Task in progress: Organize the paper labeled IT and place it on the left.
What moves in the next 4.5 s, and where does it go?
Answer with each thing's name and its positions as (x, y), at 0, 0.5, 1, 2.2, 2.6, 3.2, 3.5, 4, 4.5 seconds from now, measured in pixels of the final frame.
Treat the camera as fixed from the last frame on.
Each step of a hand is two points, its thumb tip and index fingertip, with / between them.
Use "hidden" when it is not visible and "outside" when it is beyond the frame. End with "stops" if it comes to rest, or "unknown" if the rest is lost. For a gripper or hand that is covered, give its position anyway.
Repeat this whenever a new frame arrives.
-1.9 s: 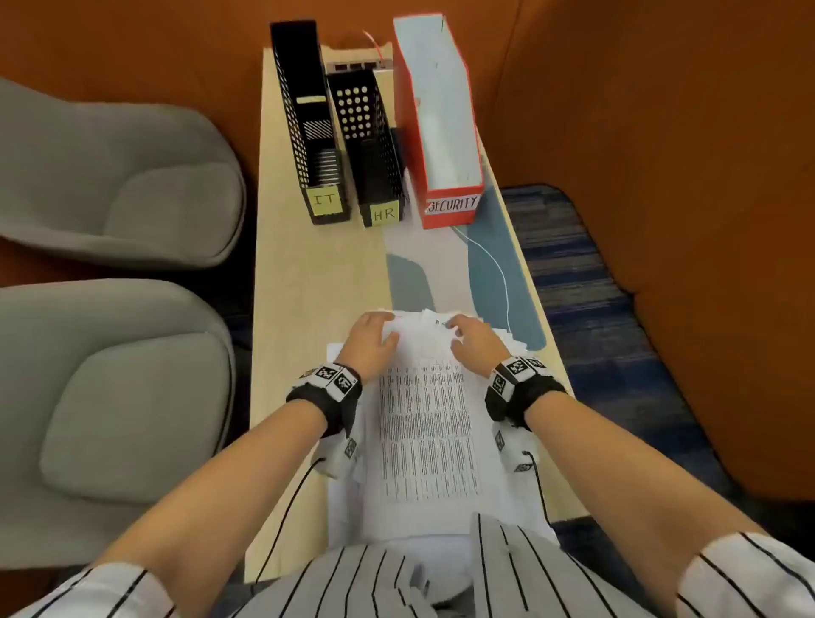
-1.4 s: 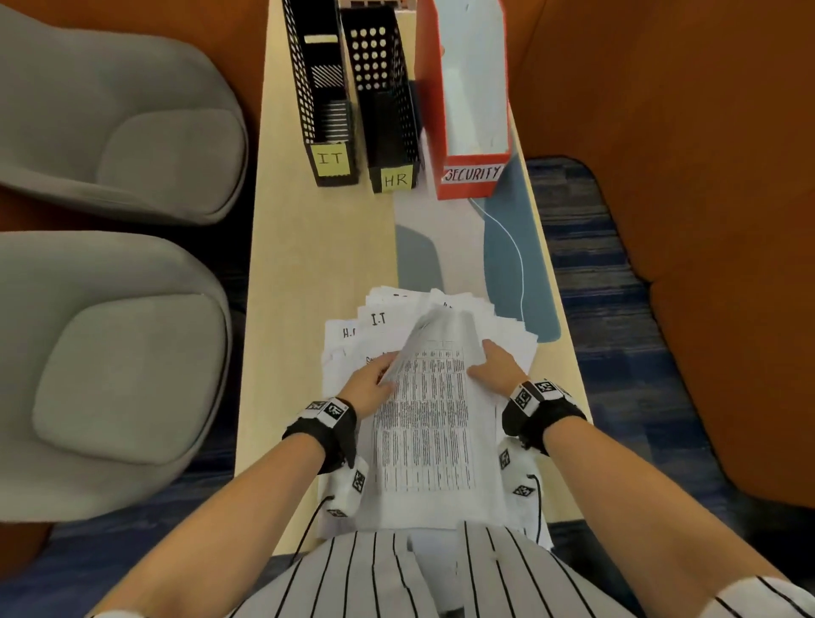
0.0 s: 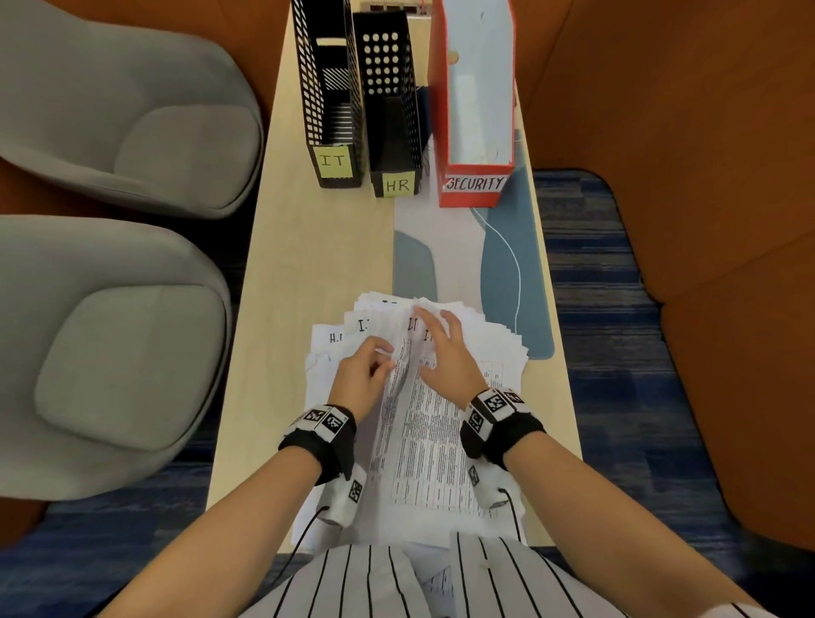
IT-labeled printed sheets: (436, 431) (439, 444) (444, 436) (309, 269) (307, 278) (294, 281) (294, 281) (305, 284) (255, 268)
Security-labeled printed sheet: hidden hidden (394, 355) (394, 355) (394, 355) (399, 321) (409, 298) (381, 307) (381, 307)
left hand: (392, 360)/(393, 354) (379, 375)/(391, 369) (390, 377)/(391, 380) (268, 297)/(267, 297) (250, 299)/(255, 297) (402, 323)/(406, 318) (381, 268)/(358, 270) (261, 318)/(244, 316) (238, 297)/(229, 291)
right hand: (427, 368)/(415, 310) (455, 363)/(456, 359) (452, 348)/(453, 350) (424, 335)/(427, 303) (413, 361)/(414, 308) (424, 281)/(431, 257) (451, 314)/(457, 307) (356, 309)/(377, 288) (326, 286)/(318, 270)

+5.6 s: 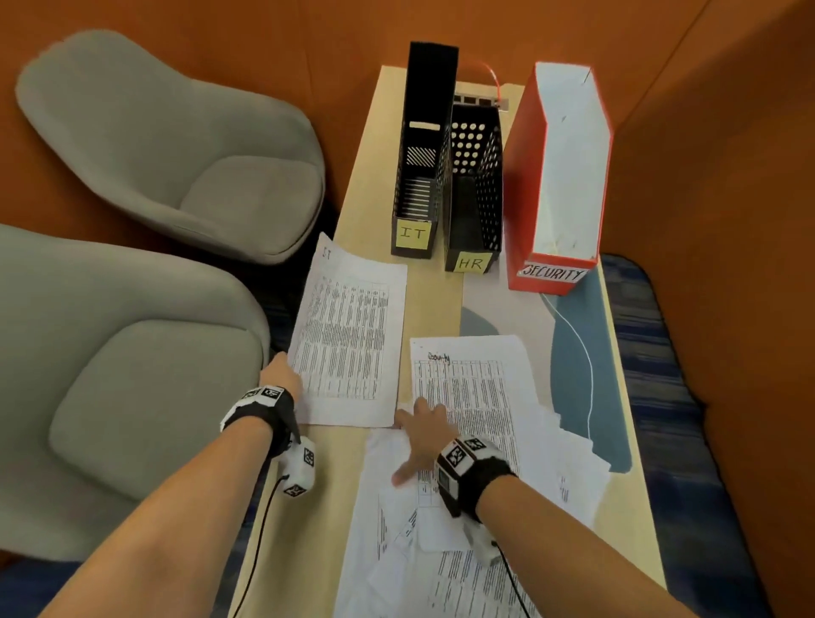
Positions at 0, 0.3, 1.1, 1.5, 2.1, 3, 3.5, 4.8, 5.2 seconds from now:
IT-labeled printed sheets: (348, 336) (361, 331) (370, 349) stops
Security-labeled printed sheet: (474, 414) (474, 414) (515, 530) (646, 576) (604, 597) (559, 435) (575, 369) (591, 381) (591, 381)
IT-labeled printed sheets: (469, 584) (469, 584) (469, 584) (469, 584) (469, 584) (469, 584) (469, 584) (474, 493) (476, 541)
left hand: (289, 372)/(287, 370) (306, 367)/(298, 353) (441, 531)/(422, 496) (452, 547)/(443, 507) (521, 610)/(518, 593) (505, 455)/(491, 433) (452, 523)/(436, 502) (408, 485)/(420, 444) (416, 507)/(427, 490)
right hand: (395, 484)/(399, 426) (408, 526)/(405, 459) (538, 517)/(547, 486) (669, 596)/(661, 580) (634, 593)/(625, 575) (607, 515)/(595, 510) (650, 424)/(637, 425) (569, 468)/(532, 464) (554, 487)/(543, 484)

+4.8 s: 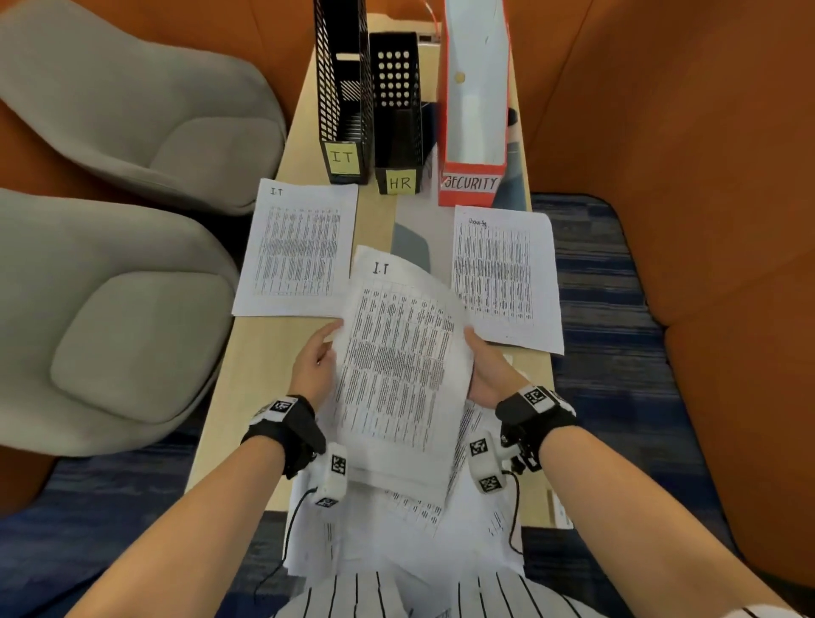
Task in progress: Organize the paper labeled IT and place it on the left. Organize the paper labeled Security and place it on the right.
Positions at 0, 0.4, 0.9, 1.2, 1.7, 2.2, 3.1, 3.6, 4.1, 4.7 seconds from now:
IT-labeled printed sheets: (399, 370) (395, 404) (407, 413) (402, 421) (390, 302) (400, 349) (312, 250) (301, 247) stops
HR-labeled printed sheet: hidden hidden hidden hidden (404, 461) (404, 461) (404, 461) (404, 461) (402, 437) (388, 396)
left hand: (330, 353)/(338, 319) (338, 370)/(344, 354) (334, 374)/(346, 371) (348, 353)/(335, 339) (341, 277)/(333, 279) (359, 383)/(356, 362) (256, 314)/(264, 312) (269, 292)/(262, 307) (347, 326)/(349, 314) (354, 352)/(349, 340)
right hand: (464, 330)/(438, 334) (444, 339)/(436, 339) (467, 326)/(459, 332) (468, 328)/(477, 322) (442, 307)/(442, 293) (416, 385)/(424, 357) (380, 370)/(391, 327) (403, 407)/(411, 345) (422, 357)/(435, 352) (459, 350)/(492, 329)

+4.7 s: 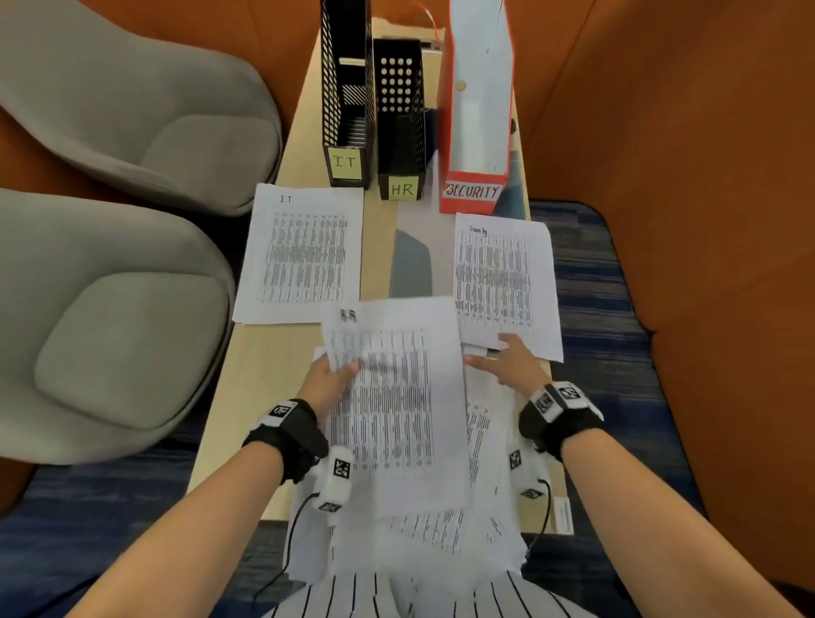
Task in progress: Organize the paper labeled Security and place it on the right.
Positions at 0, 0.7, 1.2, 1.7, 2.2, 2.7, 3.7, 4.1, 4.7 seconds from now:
HR-labeled printed sheet: (395, 405) (401, 257) (422, 255) stops
Security-labeled printed sheet: (352, 436) (352, 436) (352, 436) (352, 436) (352, 436) (352, 436) hidden hidden (458, 362)
unlabeled printed sheet: (439, 526) (439, 526) (433, 459) (448, 501) (431, 484) (438, 510) (427, 472) (420, 464) (399, 477)
left hand: (360, 360)/(354, 348) (392, 410)/(362, 391) (394, 403)/(397, 401) (367, 423)/(358, 403) (381, 365)/(383, 352) (355, 423)/(359, 420) (393, 386)/(378, 368) (369, 408)/(375, 383) (408, 332)/(387, 300)
right hand: (463, 359)/(494, 337) (446, 315)/(438, 318) (445, 352)/(446, 331) (474, 402)/(471, 413) (438, 383)/(437, 391) (440, 411)/(436, 415) (434, 371)/(445, 382) (443, 344)/(440, 355) (452, 300)/(426, 265)

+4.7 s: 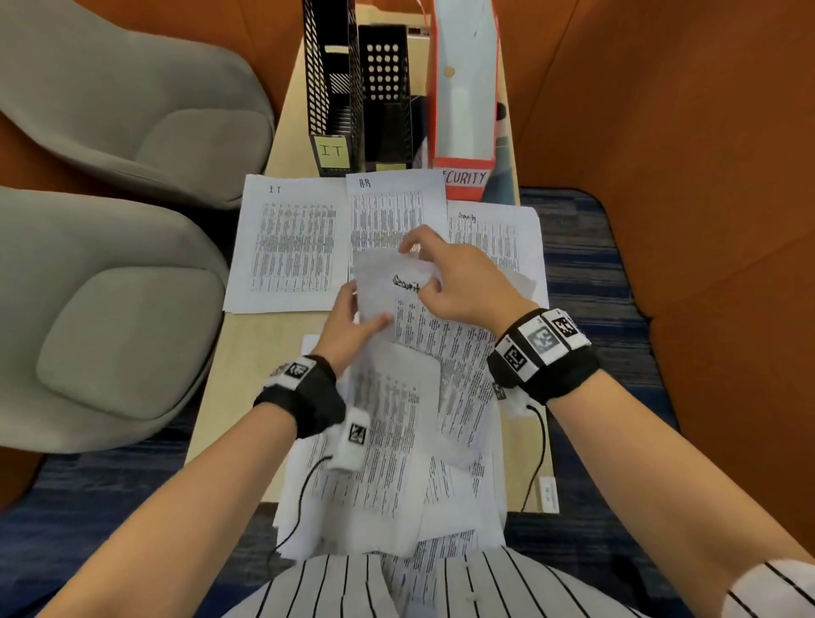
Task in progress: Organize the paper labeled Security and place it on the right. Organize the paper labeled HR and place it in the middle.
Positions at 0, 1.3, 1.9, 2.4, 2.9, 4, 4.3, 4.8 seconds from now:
Security-labeled printed sheet: (439, 344) (516, 245) (501, 267) stops
unlabeled printed sheet: (379, 446) (379, 446) (379, 446) (379, 446) (367, 443) (393, 234) (387, 237) (395, 242)
IT-labeled printed sheets: hidden hidden hidden hidden hidden (401, 427) (401, 427) (403, 449)
left hand: (390, 315)/(370, 285) (342, 359)/(295, 338) (318, 375)/(314, 369) (303, 352)/(307, 349) (332, 383)/(320, 367) (358, 387)/(344, 392) (360, 398)/(328, 379) (337, 387)/(355, 381)
right hand: (429, 281)/(403, 248) (539, 315)/(541, 327) (515, 331)/(524, 339) (535, 321)/(573, 302) (417, 382)/(415, 355) (430, 296)/(432, 302) (421, 280)/(426, 280) (426, 376)/(408, 339)

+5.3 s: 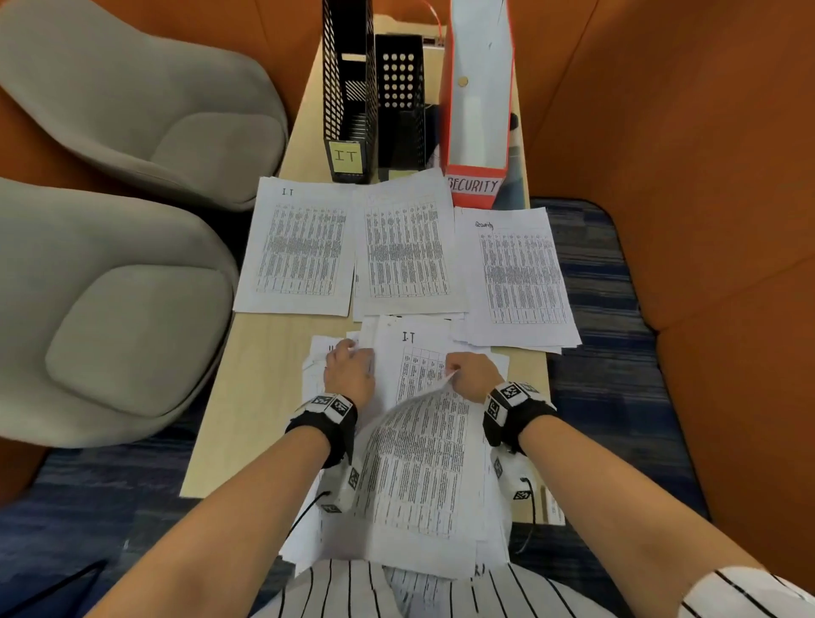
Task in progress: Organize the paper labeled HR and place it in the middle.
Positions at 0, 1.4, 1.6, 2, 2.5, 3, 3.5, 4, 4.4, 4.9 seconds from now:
IT-labeled printed sheets: (418, 446) (422, 448) (420, 449) (411, 431) (400, 431) (396, 402) (395, 394) (418, 257) (400, 287) (368, 261)
left hand: (363, 369)/(370, 363) (364, 363)/(365, 337) (371, 357)/(374, 356) (350, 388)/(359, 395) (361, 381)/(370, 376) (382, 355)/(390, 357) (354, 349)/(345, 349) (356, 277)/(354, 273) (376, 298)/(343, 263) (343, 291)/(333, 277)
right hand: (462, 378)/(455, 380) (451, 378)/(452, 389) (450, 381)/(451, 390) (430, 362)/(425, 364) (439, 359)/(428, 330) (442, 333)/(442, 330) (421, 367)/(421, 359) (448, 269)/(454, 233) (424, 310)/(426, 282) (388, 309)/(397, 286)

